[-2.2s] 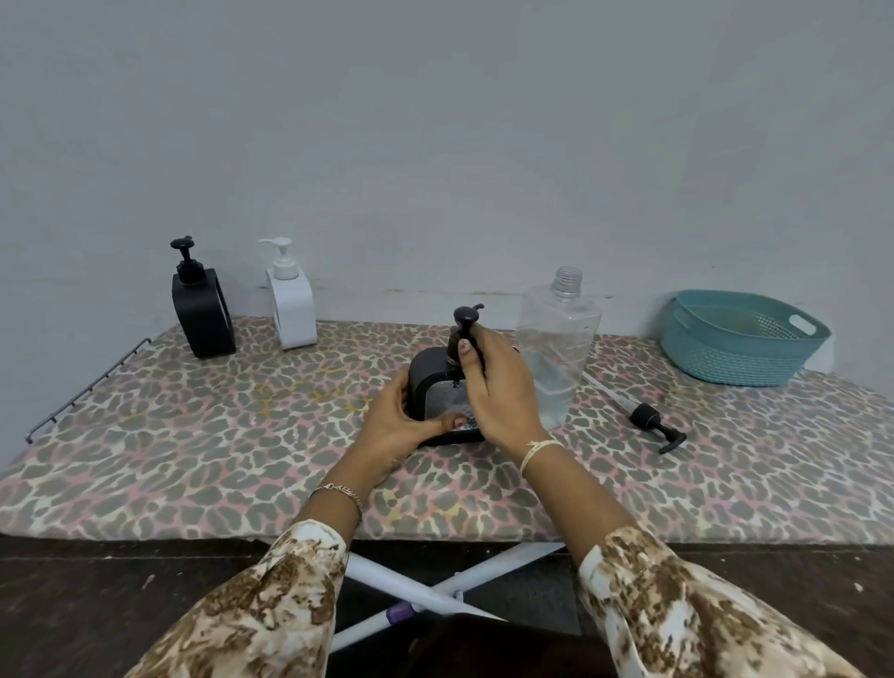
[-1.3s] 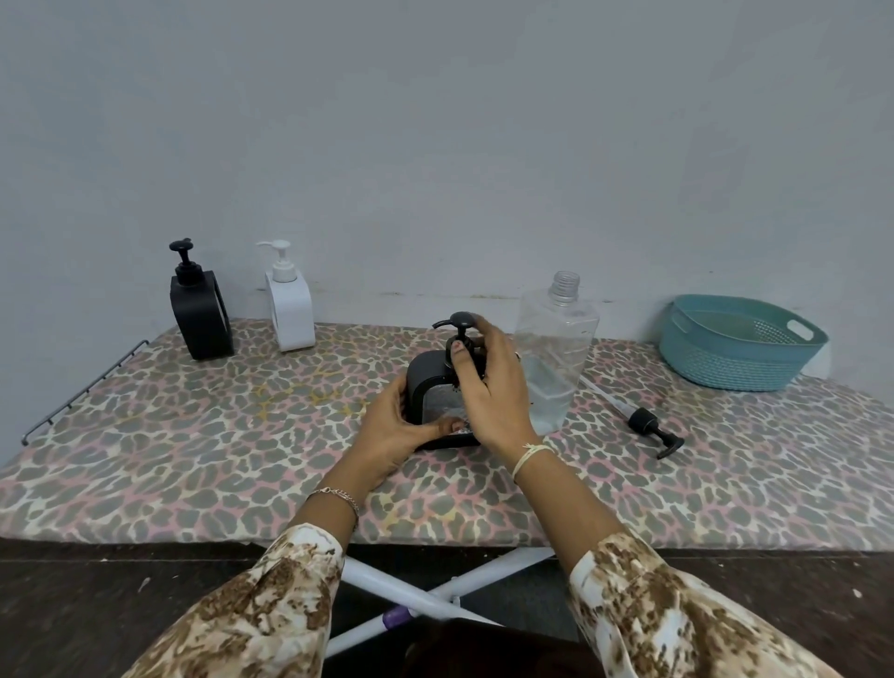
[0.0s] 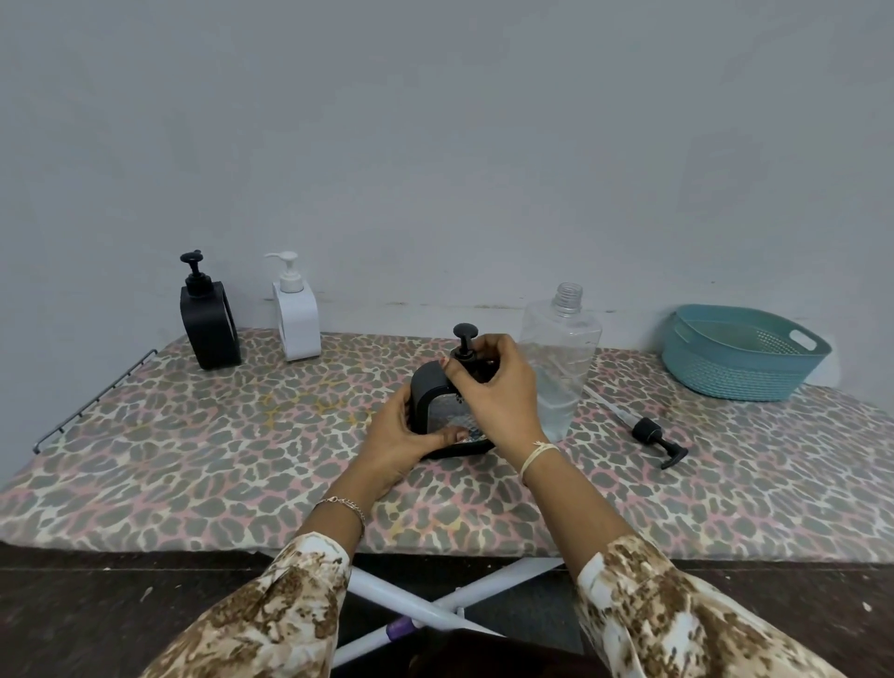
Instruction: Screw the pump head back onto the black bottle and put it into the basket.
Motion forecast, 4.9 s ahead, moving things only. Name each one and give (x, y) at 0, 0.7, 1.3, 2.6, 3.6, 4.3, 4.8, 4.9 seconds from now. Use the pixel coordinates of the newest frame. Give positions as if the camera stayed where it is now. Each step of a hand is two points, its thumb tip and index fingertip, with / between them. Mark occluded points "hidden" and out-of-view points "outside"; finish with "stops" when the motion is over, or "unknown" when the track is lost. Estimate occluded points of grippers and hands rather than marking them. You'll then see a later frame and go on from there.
black square bottle with clear window: (450, 408) (455, 409) (448, 408) (457, 420) (682, 386) (767, 314) (758, 341) (754, 346)
black pump head: (465, 341) (465, 343) (465, 341) (462, 351) (725, 303) (809, 250) (789, 291) (788, 297)
left hand: (465, 434)/(439, 386) (464, 436)/(437, 386) (467, 432)/(436, 388) (457, 449)/(433, 403) (694, 412)/(655, 365) (718, 362)/(700, 323) (723, 370)/(710, 323) (722, 371)/(711, 323)
right hand: (447, 356)/(467, 344) (447, 357)/(457, 343) (451, 355)/(466, 342) (466, 381)/(476, 351) (716, 359)/(728, 329) (783, 279)/(813, 272) (771, 313)/(797, 310) (769, 317)/(793, 317)

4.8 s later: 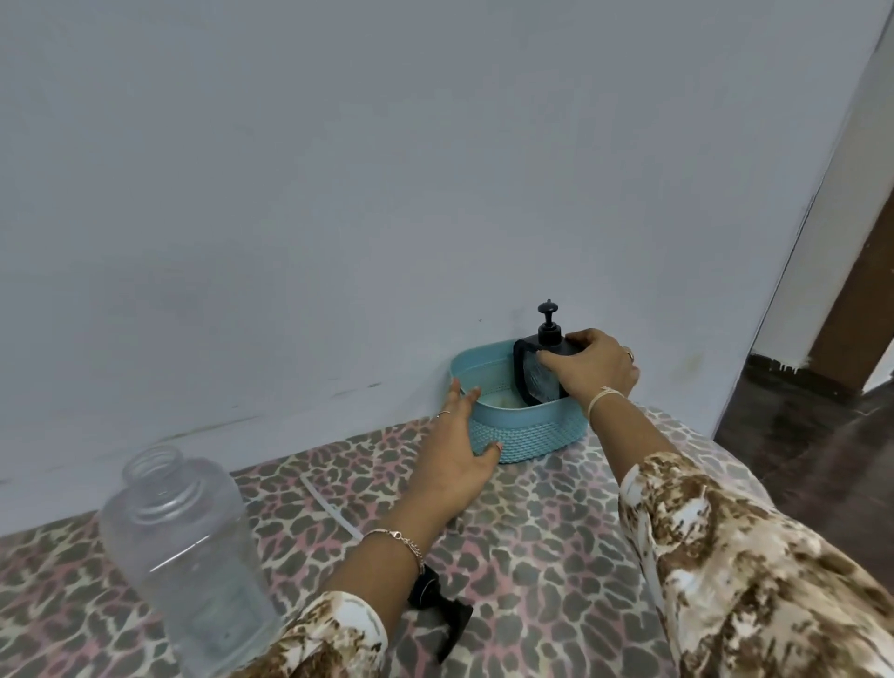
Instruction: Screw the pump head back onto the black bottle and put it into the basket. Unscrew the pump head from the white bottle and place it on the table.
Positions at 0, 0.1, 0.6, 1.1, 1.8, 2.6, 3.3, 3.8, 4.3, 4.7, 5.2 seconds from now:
black pump head: (549, 319) (550, 327) (561, 331) stops
left hand: (502, 442)/(478, 381) (502, 443)/(478, 381) (506, 453)/(476, 378) (495, 465)/(476, 404) outside outside outside outside outside outside outside
right hand: (539, 349)/(564, 337) (538, 354)/(563, 344) (551, 353)/(568, 360) (534, 391)/(536, 364) outside outside outside outside outside/(16, 642) outside outside

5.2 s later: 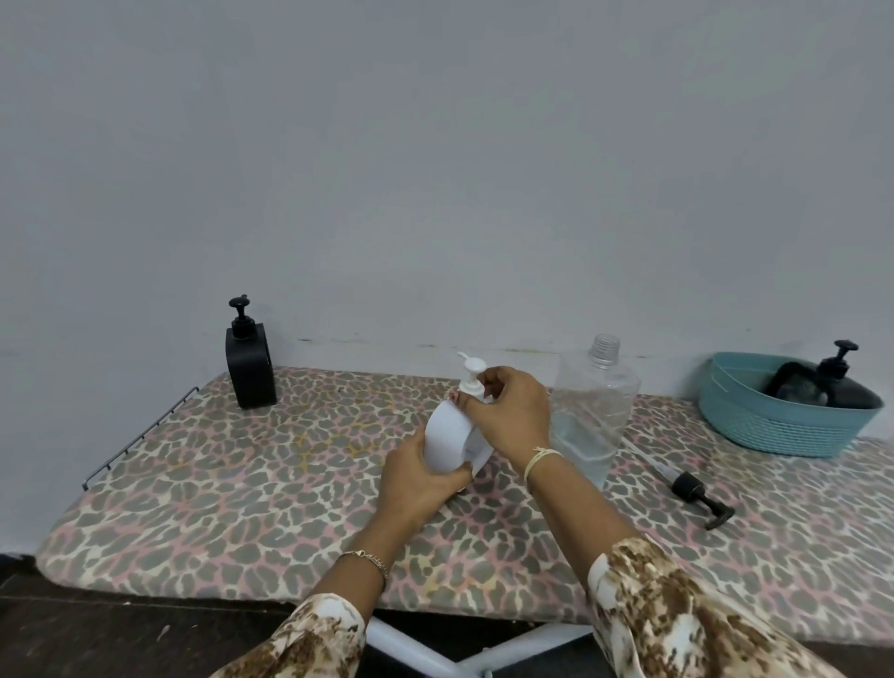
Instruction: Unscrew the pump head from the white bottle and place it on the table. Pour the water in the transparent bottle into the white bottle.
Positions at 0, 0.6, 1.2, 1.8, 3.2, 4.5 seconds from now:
white pump head: (472, 377) (472, 380) (473, 378) (472, 375) (713, 504) (674, 514)
right hand: (456, 388)/(471, 382) (457, 396)/(471, 376) (448, 398)/(480, 383) (454, 389)/(472, 375) (696, 499)/(710, 496) (552, 431)/(612, 397)

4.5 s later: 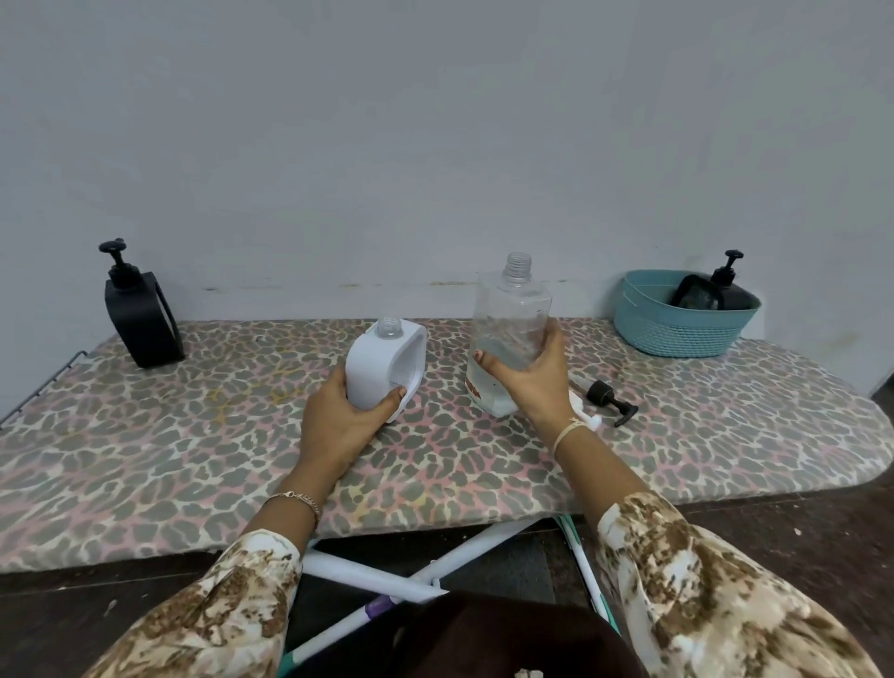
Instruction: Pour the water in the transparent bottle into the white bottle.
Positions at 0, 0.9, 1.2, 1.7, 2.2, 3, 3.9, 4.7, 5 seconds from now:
large transparent bottle: (508, 335) (486, 336) (488, 338) (487, 331) (489, 325) (492, 318) stops
right hand: (472, 353)/(530, 316) (485, 353)/(481, 298) (485, 353)/(470, 299) (500, 341)/(468, 288) (507, 332)/(468, 286) (507, 321)/(469, 289) (506, 319)/(468, 286) (500, 318)/(467, 288) (498, 315)/(467, 287)

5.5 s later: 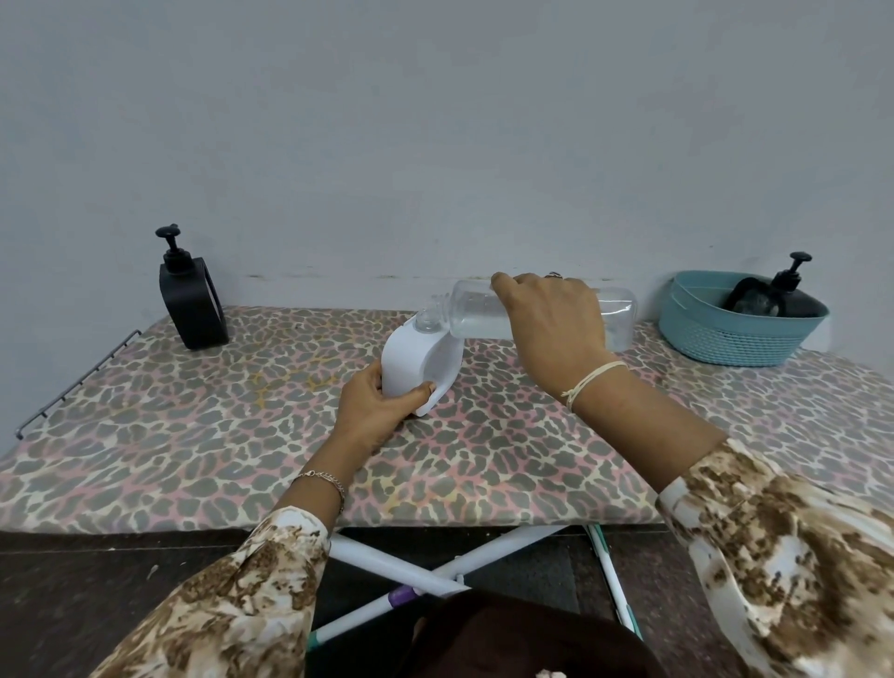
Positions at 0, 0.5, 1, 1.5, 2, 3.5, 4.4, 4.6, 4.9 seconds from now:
right hand: (536, 313)/(506, 283) (530, 313)/(504, 285) (525, 316)/(504, 283) (529, 316)/(505, 289) (530, 312)/(507, 289) (530, 313)/(505, 288) (538, 326)/(511, 297) (539, 342)/(516, 306) (503, 335)/(520, 284)

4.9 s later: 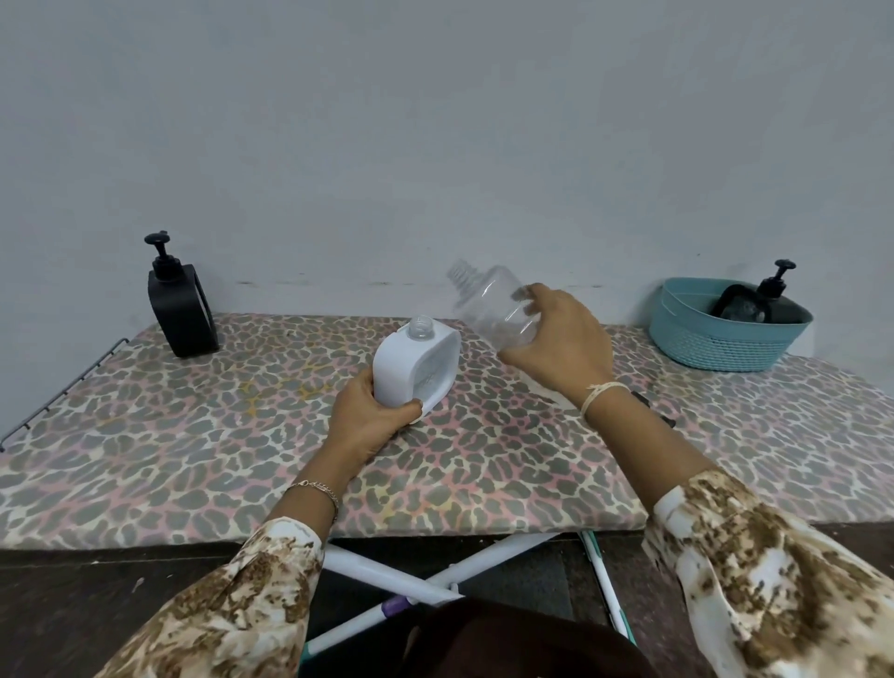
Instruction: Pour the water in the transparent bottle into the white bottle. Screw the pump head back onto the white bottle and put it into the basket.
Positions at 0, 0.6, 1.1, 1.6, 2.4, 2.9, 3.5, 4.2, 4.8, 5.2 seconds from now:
white square bottle: (416, 368) (416, 371) (417, 371) (425, 375) (486, 389) (487, 388) (486, 389) (481, 390) stops
white pump head: hidden (597, 405) (597, 405) (597, 405) (632, 407) (640, 274) (516, 288) (502, 324) stops
large transparent bottle: (517, 320) (491, 313) (492, 314) (502, 295) stops
left hand: (422, 406)/(396, 368) (411, 400)/(392, 363) (420, 398)/(390, 365) (430, 398)/(389, 363) (482, 414)/(448, 369) stops
right hand: (497, 343)/(514, 291) (468, 319)/(507, 295) (474, 338)/(524, 307) (555, 414)/(598, 369) (596, 407)/(615, 402) (606, 271)/(616, 265) (506, 304)/(510, 280) (478, 334)/(485, 317) (500, 335)/(493, 321) (496, 334)/(493, 318)

